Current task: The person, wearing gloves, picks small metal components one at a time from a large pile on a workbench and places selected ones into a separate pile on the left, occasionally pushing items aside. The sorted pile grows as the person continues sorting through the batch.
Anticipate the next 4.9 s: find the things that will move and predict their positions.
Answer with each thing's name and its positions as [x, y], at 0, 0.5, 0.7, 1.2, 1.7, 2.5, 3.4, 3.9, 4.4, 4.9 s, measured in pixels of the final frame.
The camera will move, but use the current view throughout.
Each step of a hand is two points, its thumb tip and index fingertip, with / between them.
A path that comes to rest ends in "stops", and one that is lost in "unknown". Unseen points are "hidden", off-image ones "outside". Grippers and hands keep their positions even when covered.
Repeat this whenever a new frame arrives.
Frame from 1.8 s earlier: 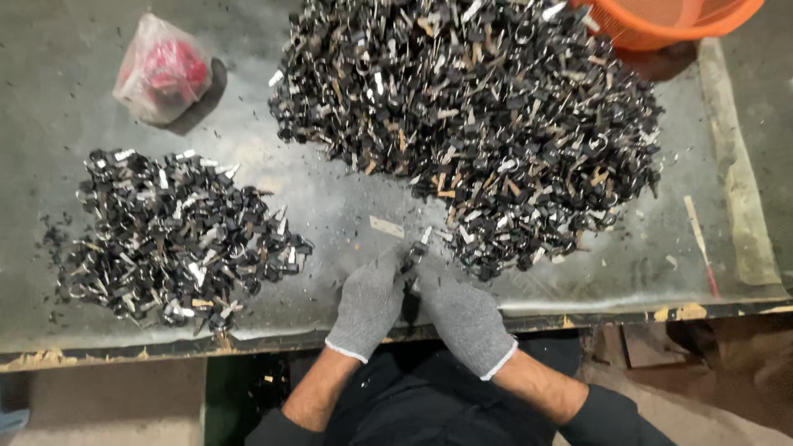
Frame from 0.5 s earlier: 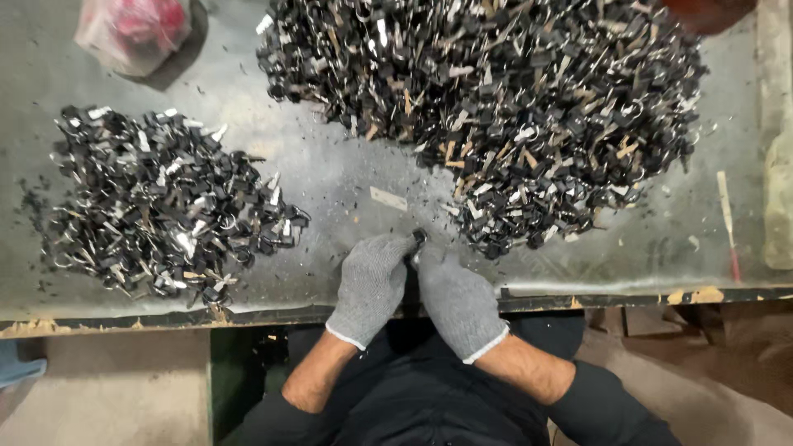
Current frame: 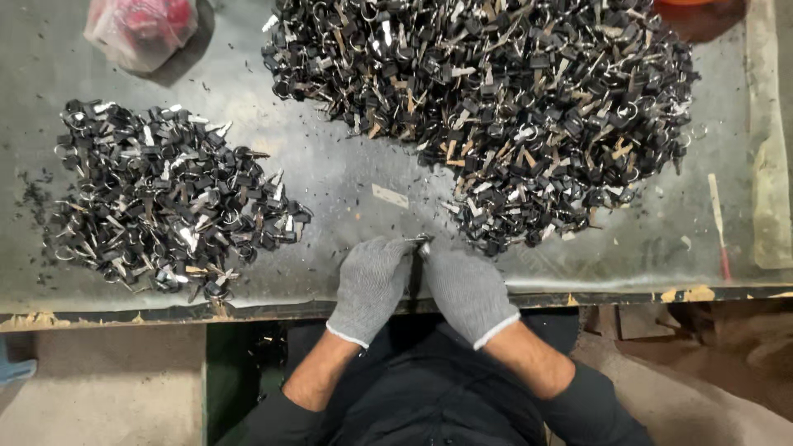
pair of black-headed keys on a ring: [419, 242] [416, 249] [414, 248] [418, 243] [403, 247] [410, 251] [415, 237] [405, 233] [410, 241] [412, 239]
left hand: [403, 261]/[410, 244] [402, 262]/[395, 257] [403, 267]/[399, 263] [406, 263]/[397, 262] [403, 264]/[399, 257] [405, 274]/[397, 251] [387, 275]/[397, 247] [392, 261]/[394, 229] [397, 267]/[395, 259] [403, 269]/[394, 268]
right hand: [437, 250]/[448, 237] [435, 272]/[447, 264] [429, 270]/[437, 266] [429, 269]/[442, 250] [425, 275]/[430, 247] [433, 283]/[445, 273] [419, 276]/[429, 258] [426, 266]/[431, 247] [430, 274]/[434, 255] [422, 272]/[429, 251]

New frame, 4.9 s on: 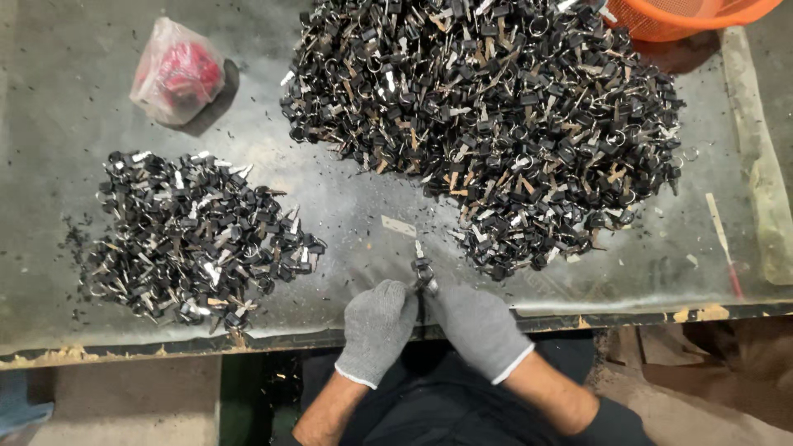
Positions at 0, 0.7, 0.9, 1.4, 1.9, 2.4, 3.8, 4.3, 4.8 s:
pair of black-headed keys on a ring: [421, 268] [320, 254] stops
pair of black-headed keys on a ring: hidden hidden [438, 251] [425, 277] [427, 262] [427, 261] [437, 258] [429, 254] [428, 254]
small metal trimming blade: [431, 284] [434, 286] [435, 286] [437, 288] [437, 276] hidden hidden [436, 265] [442, 258]
left hand: [414, 298]/[405, 297] [454, 241]/[444, 225] [443, 262]/[438, 251] [417, 283]/[420, 266] [411, 284]/[412, 271] [414, 279]/[417, 269] [416, 281]/[419, 270] [414, 276]/[410, 246] [412, 280]/[403, 261]
right hand: [433, 300]/[439, 279] [443, 311]/[453, 293] [449, 320]/[458, 307] [442, 307]/[452, 278] [429, 295]/[436, 265] [452, 282]/[451, 269] [455, 275]/[464, 264] [443, 283]/[450, 268] [434, 275]/[453, 263]

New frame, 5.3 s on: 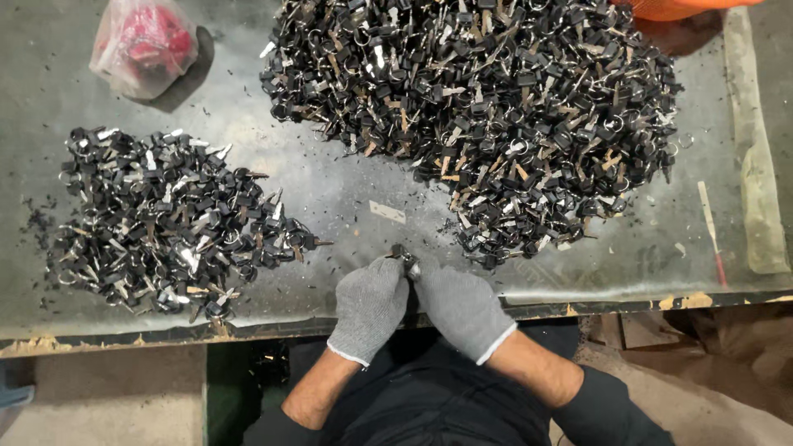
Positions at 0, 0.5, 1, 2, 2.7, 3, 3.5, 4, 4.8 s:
pair of black-headed keys on a ring: [403, 256] [415, 251] [423, 252] [408, 246] [408, 244] [410, 248] [414, 256] [312, 221] [312, 221]
small metal trimming blade: [415, 269] [428, 259] [437, 260] [424, 255] [421, 262] [420, 265] [419, 266] [428, 275] [439, 275]
left hand: [400, 277]/[401, 267] [410, 283]/[396, 282] [414, 262]/[414, 242] [399, 273]/[404, 253] [398, 275]/[413, 249] [400, 275]/[398, 264] [402, 280]/[398, 278] [382, 252]/[381, 246] [412, 260]/[410, 243]
right hand: [426, 278]/[431, 255] [427, 279]/[441, 265] [437, 274]/[449, 265] [427, 272]/[422, 236] [428, 276]/[433, 255] [430, 275]/[437, 242] [411, 289]/[420, 287] [434, 287]/[444, 281] [438, 294]/[451, 276]

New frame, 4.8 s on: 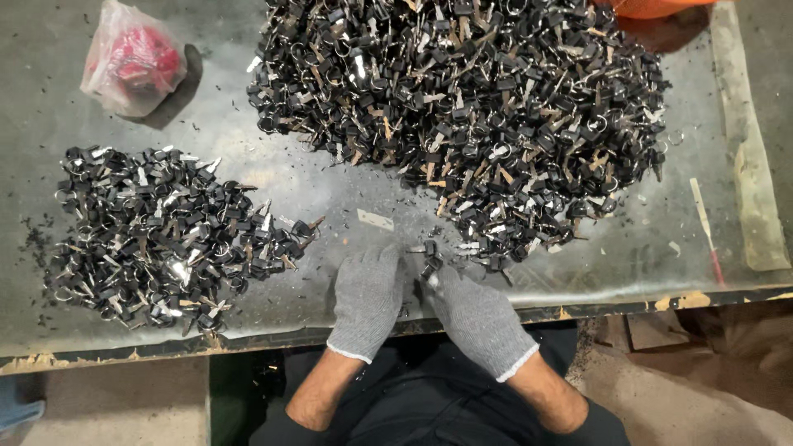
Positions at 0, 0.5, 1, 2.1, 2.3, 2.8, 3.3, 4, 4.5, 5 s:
pair of black-headed keys on a ring: [430, 254] [420, 255] [420, 254] [415, 250] [414, 255] [411, 258] [414, 253] [403, 260] [419, 254] [415, 249]
small metal trimming blade: [434, 281] [443, 282] [423, 272] [431, 268] [431, 265] [420, 266] [415, 265] [416, 270] [446, 264] [421, 264]
left hand: [406, 266]/[403, 249] [403, 275]/[403, 255] [403, 278]/[404, 265] [406, 272]/[400, 244] [405, 275]/[405, 261] [405, 278]/[406, 260] [394, 277]/[398, 246] [403, 283]/[394, 284] [402, 267]/[404, 243] [399, 276]/[400, 262]
right hand: [434, 300]/[446, 281] [437, 299]/[449, 275] [425, 291]/[439, 276] [431, 283]/[443, 262] [425, 286]/[441, 270] [433, 278]/[441, 269] [411, 286]/[422, 270] [416, 295]/[429, 285] [440, 280]/[454, 274] [425, 279]/[440, 269]

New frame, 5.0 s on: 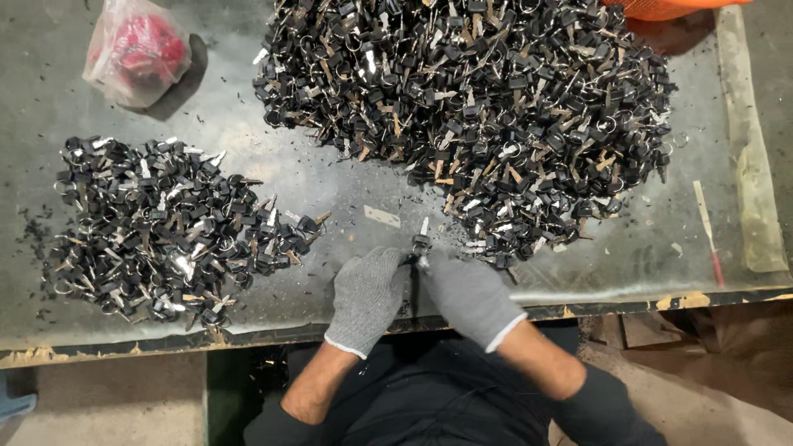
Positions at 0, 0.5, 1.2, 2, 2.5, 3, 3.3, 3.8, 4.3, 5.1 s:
pair of black-headed keys on a ring: [419, 247] [411, 246] [423, 253] [418, 250] [294, 270] stops
pair of black-headed keys on a ring: hidden hidden hidden hidden [411, 180] [416, 262] [411, 266] [402, 273] [420, 269] [441, 262]
small metal trimming blade: [424, 261] [427, 260] [434, 266] [425, 261] [428, 263] [430, 272] [441, 286] [440, 282] [441, 285] [445, 271]
left hand: [402, 273]/[403, 259] [401, 272]/[402, 246] [402, 281]/[396, 270] [393, 264]/[390, 257] [424, 187]/[412, 173] [406, 261]/[420, 240] [429, 270]/[428, 256] [394, 284]/[398, 255] [403, 280]/[408, 251] [426, 282]/[433, 258]
right hand: [428, 276]/[442, 266] [431, 277]/[439, 272] [439, 290]/[450, 271] [431, 278]/[447, 256] [433, 282]/[442, 247] [430, 290]/[443, 253] [438, 298]/[446, 255] [438, 299]/[452, 284] [441, 302]/[447, 291] [435, 322]/[444, 307]

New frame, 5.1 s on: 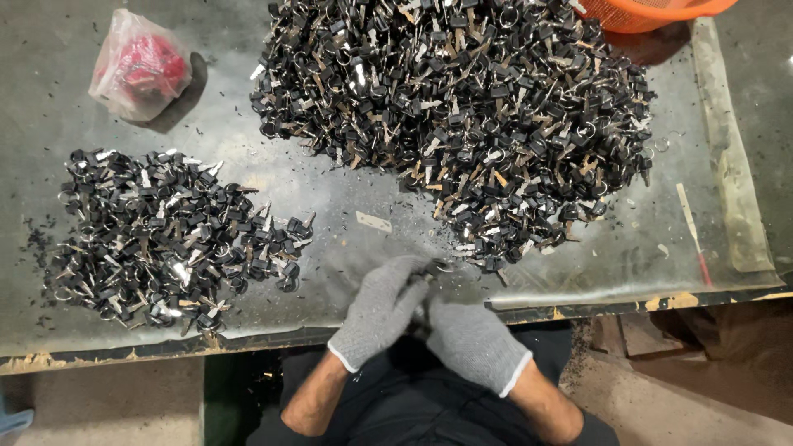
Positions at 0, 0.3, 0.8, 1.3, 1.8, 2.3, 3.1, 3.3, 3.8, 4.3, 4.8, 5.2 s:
pair of black-headed keys on a ring: [434, 268] [416, 259] [415, 273] [419, 265] [422, 261] [415, 261] [409, 258] [411, 259] [416, 260] [416, 259] [421, 272] [413, 277]
small metal trimming blade: [439, 278] [441, 273] [425, 277] [432, 275] [425, 274] [421, 274] [427, 269] [415, 280] [418, 275] [420, 270] [421, 287] [424, 302]
left hand: [419, 287]/[426, 263] [397, 280]/[401, 248] [403, 291]/[408, 271] [400, 284]/[399, 257] [395, 291]/[404, 267] [400, 292]/[406, 273] [402, 288]/[393, 247] [401, 291]/[399, 273] [399, 292]/[408, 267] [402, 292]/[402, 268] [403, 296]/[401, 290] [401, 329]/[390, 321]
right hand: [430, 329]/[439, 313] [438, 291]/[451, 281] [425, 297]/[438, 281] [426, 297]/[438, 282] [434, 282]/[442, 252] [436, 291]/[438, 278] [424, 291]/[432, 264] [427, 290]/[432, 280] [433, 294]/[436, 286] [423, 293]/[436, 279] [438, 297]/[440, 290] [432, 316]/[437, 290]

